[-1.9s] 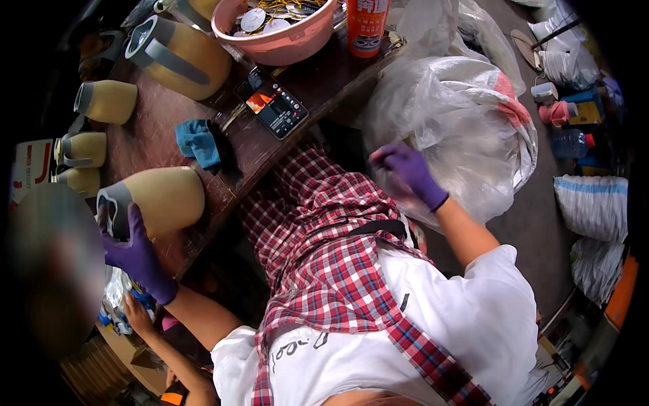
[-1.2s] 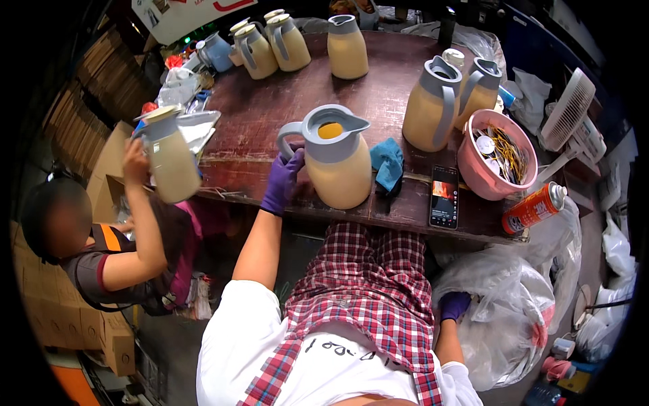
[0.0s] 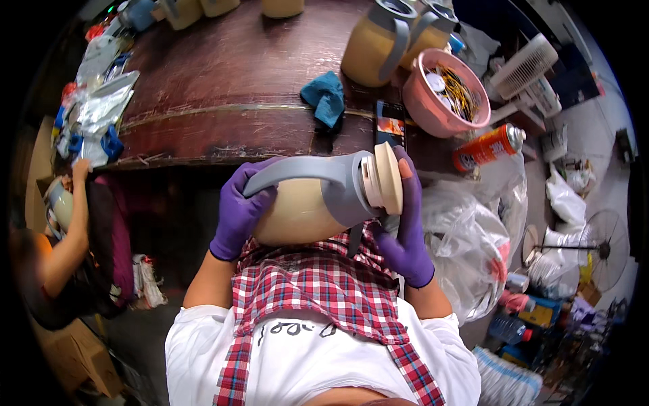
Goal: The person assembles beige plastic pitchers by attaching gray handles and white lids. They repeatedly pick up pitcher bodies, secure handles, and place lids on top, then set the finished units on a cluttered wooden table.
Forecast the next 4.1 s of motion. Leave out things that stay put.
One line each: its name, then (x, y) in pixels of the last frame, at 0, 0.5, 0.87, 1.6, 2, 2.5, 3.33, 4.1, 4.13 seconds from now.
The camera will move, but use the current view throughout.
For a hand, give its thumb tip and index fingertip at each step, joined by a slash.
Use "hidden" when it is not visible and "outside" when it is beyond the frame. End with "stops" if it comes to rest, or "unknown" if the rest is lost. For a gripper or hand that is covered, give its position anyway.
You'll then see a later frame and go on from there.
beige pitcher with gray handle: (309, 200) (298, 188) (301, 189) (294, 162) (308, 214) (284, 88) (230, 82) stops
cream lid with gray tab: (385, 179) (376, 166) (386, 177) (381, 163) (388, 196) (334, 26) (216, 33) stops
round white tag with gold string: hidden hidden hidden hidden hidden hidden (409, 62) (262, 62) (248, 67)
left hand: (274, 186)/(272, 180) (304, 208)/(282, 186) (294, 199)/(281, 171) (300, 190)/(288, 168) (266, 186)/(272, 176) (236, 130)/(239, 113) (301, 179)/(298, 155) (173, 102)/(185, 87) (176, 99)/(188, 81)
right hand: (373, 223)/(399, 164) (381, 183)/(387, 134) (382, 169)/(385, 127) (406, 130)/(376, 110) (417, 185)/(379, 163) (442, 73)/(445, 62) (421, 66)/(409, 61) (281, 72)/(285, 64) (271, 72)/(275, 64)

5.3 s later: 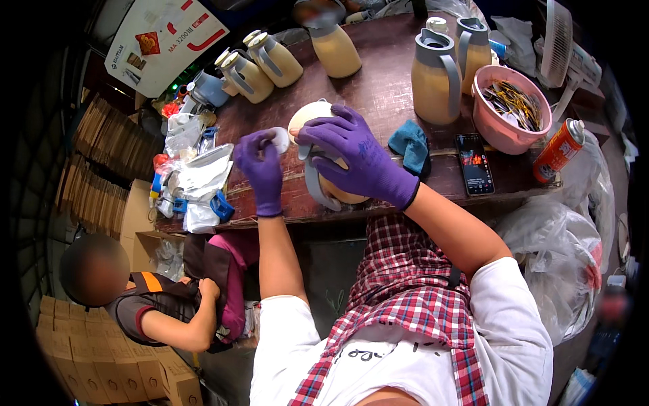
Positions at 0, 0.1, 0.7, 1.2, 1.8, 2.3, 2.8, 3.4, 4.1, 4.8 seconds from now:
beige pitcher with gray handle: (335, 171) (335, 170) (251, 114) stops
beige pitcher with gray handle: (336, 51) (336, 51) (336, 51) (329, 52) (313, 150) (357, 152) (348, 156) (413, 258) (427, 258) (419, 224)
cream lid with gray tab: (309, 120) (311, 121) (223, 101) stops
cream lid with gray tab: hidden hidden hidden hidden hidden hidden (514, 275) (462, 240) (457, 250) (476, 215)
left hand: (271, 145)/(273, 137) (286, 146)/(285, 135) (313, 208)/(313, 199) (318, 43)/(306, 28) (281, 122)/(274, 117) (303, 160)/(269, 146) (304, 171)/(310, 158) (350, 244)/(371, 229) (395, 217)/(406, 215) (398, 192)/(400, 182)
right hand: (320, 161)/(299, 129) (328, 165)/(309, 132) (342, 199)/(328, 180) (363, 208)/(349, 195) (488, 252)/(484, 245) (492, 266)/(499, 262) (507, 288)/(520, 262) (494, 241)/(472, 189) (468, 273)/(442, 211) (470, 226)/(457, 192)

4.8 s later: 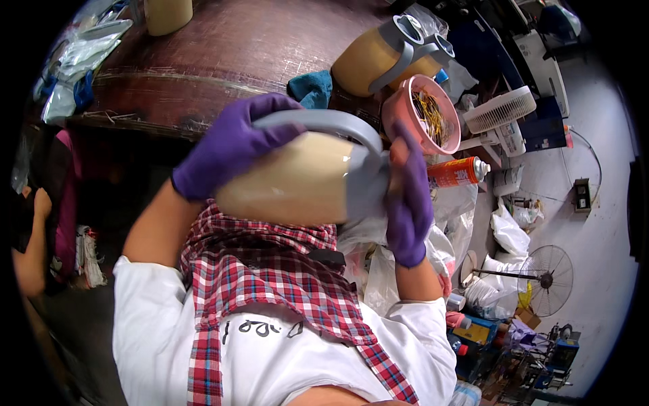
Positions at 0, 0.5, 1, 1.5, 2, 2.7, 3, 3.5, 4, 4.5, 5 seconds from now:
beige pitcher with gray handle: (299, 175) (299, 154) (306, 176) (260, 59) (248, 60) (248, 60) (248, 60) (248, 60) (237, 68) (244, 70) (246, 69)
cream lid with gray tab: (391, 188) (382, 182) (389, 170) outside (262, 1) (262, 1) (262, 1) (262, 1) (240, 1) (248, 4) (243, 6)
round white tag with gold string: hidden hidden hidden hidden (460, 102) (303, 127) (277, 107) (255, 41) (205, 39) (204, 49) (183, 63)
left hand: (309, 126)/(303, 119) (320, 204)/(328, 165) (324, 226)/(314, 184) (223, 98)/(216, 79) (220, 132)/(220, 121) (255, 131)/(288, 133) (197, 127)/(207, 123) (242, 46)/(248, 17) (193, 29)/(201, 27) (188, 39)/(195, 32) (169, 55)/(195, 43)
right hand: (376, 196)/(378, 156) (401, 154)/(376, 136) (386, 161)/(381, 144) (424, 124)/(423, 115) (468, 109)/(464, 106) (318, 120)/(318, 115) (292, 103)/(295, 103) (275, 40)/(281, 28) (253, 16)/(248, 2) (253, 24)/(249, 8) (251, 30)/(243, 13)

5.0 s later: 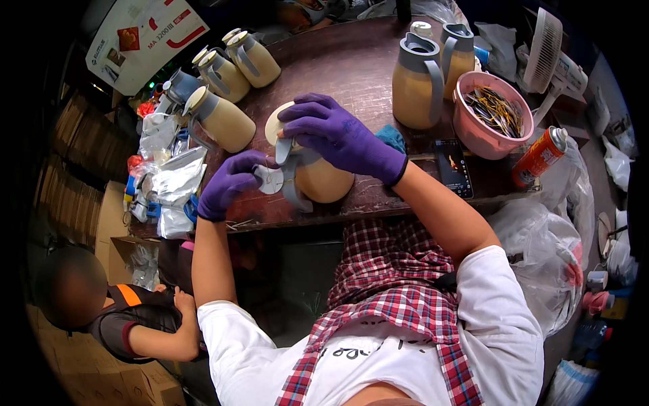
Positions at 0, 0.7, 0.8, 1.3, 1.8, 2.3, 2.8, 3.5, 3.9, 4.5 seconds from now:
beige pitcher with gray handle: (317, 167) (320, 154) (313, 152) (245, 135) stops
beige pitcher with gray handle: (417, 84) (417, 84) (417, 84) (417, 84) (380, 57) (369, 247) (395, 253) (398, 231) (402, 243) (389, 237)
cream lid with gray tab: (282, 124) (297, 117) (289, 117) (209, 101) stops
left hand: (254, 179)/(269, 162) (253, 196)/(250, 183) (268, 227)/(266, 217) (419, 119)/(396, 99) (352, 76)/(337, 56) (335, 256)/(334, 242) (356, 249)/(362, 227) (424, 263)/(421, 235) (406, 260)/(401, 234) (423, 273)/(423, 248)
right hand: (302, 140)/(286, 133) (346, 159)/(342, 128) (336, 187)/(332, 153) (426, 229)/(418, 212) (517, 296)/(520, 294) (505, 306)/(508, 297) (483, 212)/(469, 186) (476, 196)/(456, 182) (468, 194)/(449, 173) (460, 197)/(450, 180)

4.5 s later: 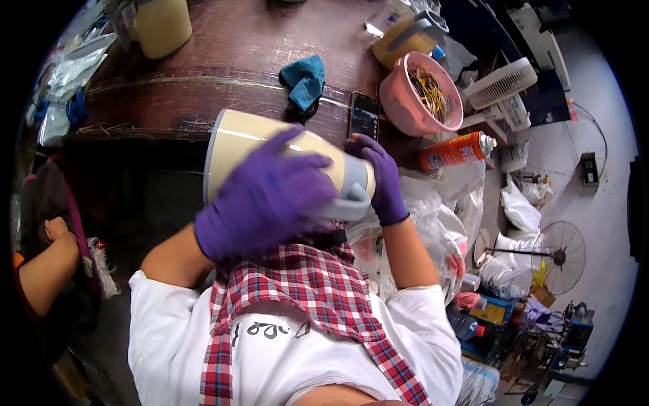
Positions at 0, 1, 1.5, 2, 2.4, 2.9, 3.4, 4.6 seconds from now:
beige pitcher with gray handle: (284, 167) (290, 201) (294, 129) (225, 46) (223, 55) stops
cream lid with gray tab: (368, 180) (379, 201) (385, 78) outside outside stops
round white tag with gold string: hidden hidden hidden hidden (446, 65) (296, 91) (275, 67) (199, 53)
left hand: (316, 220)/(323, 189) (277, 146)/(279, 132) (231, 146)/(220, 105) (227, 102)/(221, 84) (221, 151)/(216, 128) (275, 130)/(277, 108) (201, 93)/(209, 85) (185, 64)/(192, 44)
right hand: (367, 151)/(361, 132) (388, 192)/(364, 174) (423, 102)/(413, 92) (405, 80)/(405, 81) (454, 71)/(449, 69) (312, 92)/(303, 89) (287, 74)/(284, 69) (210, 56)/(211, 43)

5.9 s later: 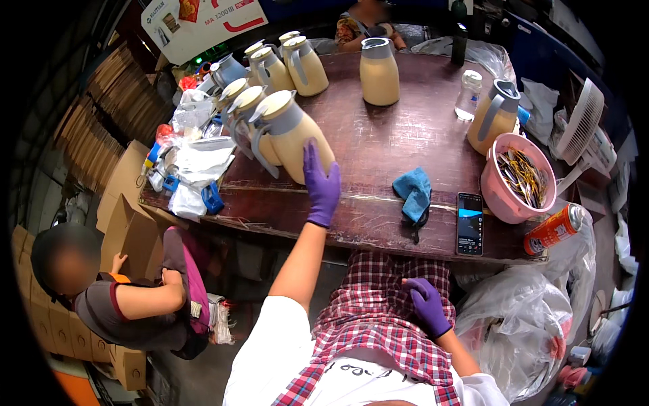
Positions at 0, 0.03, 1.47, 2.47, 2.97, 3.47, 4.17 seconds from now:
beige pitcher with gray handle: (296, 142) (295, 140) hidden hidden (371, 138) (371, 138) hidden
beige pitcher with gray handle: (379, 73) (379, 73) (350, 181) (372, 189) stops
white plastic sack of lids: (515, 327) (515, 327) (515, 327) (507, 354) (511, 336) (491, 341) (508, 344)
left hand: (335, 163)/(316, 140) (332, 160)/(313, 138) (325, 139)/(307, 127) (500, 329)/(508, 324) (552, 271)/(547, 264) (477, 271)/(481, 273) (472, 304)/(483, 292)
right hand: (413, 291)/(405, 283) (415, 292)/(407, 284) (493, 345)/(495, 340) outside/(516, 402) (550, 355)/(555, 350) (505, 386)/(504, 380) (474, 400)/(475, 398)

